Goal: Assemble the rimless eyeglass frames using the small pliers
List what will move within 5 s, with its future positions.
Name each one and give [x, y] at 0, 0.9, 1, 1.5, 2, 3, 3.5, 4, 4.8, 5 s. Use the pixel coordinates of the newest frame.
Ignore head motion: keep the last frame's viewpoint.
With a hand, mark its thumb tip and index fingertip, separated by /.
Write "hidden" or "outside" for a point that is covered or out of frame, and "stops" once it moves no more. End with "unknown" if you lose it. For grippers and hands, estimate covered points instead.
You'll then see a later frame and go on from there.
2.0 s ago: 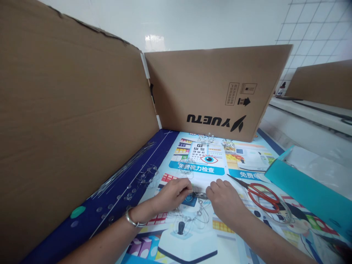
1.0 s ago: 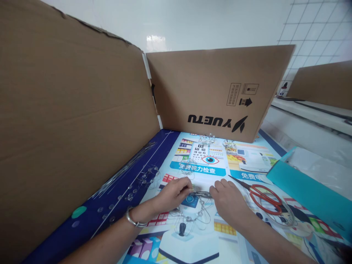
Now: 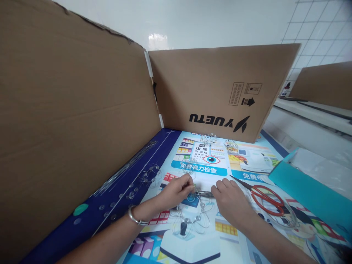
left hand: [192, 186]/[192, 189] [193, 192]/[192, 192] [192, 194]/[193, 195] [193, 200]/[195, 205] [195, 195]/[193, 198] [192, 197]/[192, 200] [195, 193]/[193, 196] [198, 194]/[196, 198] stops

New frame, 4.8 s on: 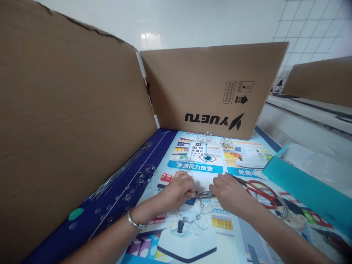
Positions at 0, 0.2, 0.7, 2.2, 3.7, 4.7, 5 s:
small metal pliers: [206, 194] [206, 195] [203, 196] [199, 199] stops
looped wire frame with clear beads: [192, 213] [192, 214] [187, 216] [186, 220] stops
left hand: [194, 192]/[194, 195] [193, 192]/[194, 196] [192, 191]/[189, 194] [186, 190]/[185, 193] [187, 192]/[185, 195] stops
right hand: [219, 191]/[216, 194] [217, 191]/[215, 194] [215, 193]/[212, 196] [210, 198]/[207, 196] stops

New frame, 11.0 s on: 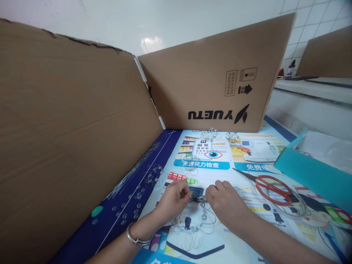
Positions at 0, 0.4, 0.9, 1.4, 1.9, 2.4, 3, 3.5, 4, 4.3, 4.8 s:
left hand: [189, 192]/[186, 197] [189, 193]/[187, 198] [190, 193]/[187, 198] [192, 198]/[192, 201] [191, 197]/[191, 201] [192, 197]/[191, 200] [191, 195]/[190, 198] [191, 193]/[188, 197] stops

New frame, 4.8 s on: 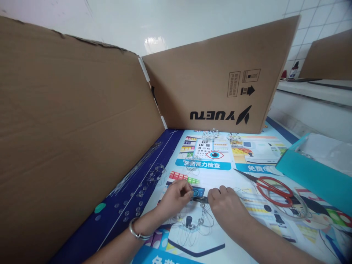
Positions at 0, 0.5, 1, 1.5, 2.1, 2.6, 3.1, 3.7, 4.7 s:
left hand: [191, 192]/[189, 196] [191, 195]/[189, 199] [189, 199]/[191, 204] [190, 199]/[191, 202] [190, 193]/[189, 197] [192, 195]/[193, 197] [193, 206]/[196, 210] [193, 193]/[191, 196] [190, 189]/[187, 191]

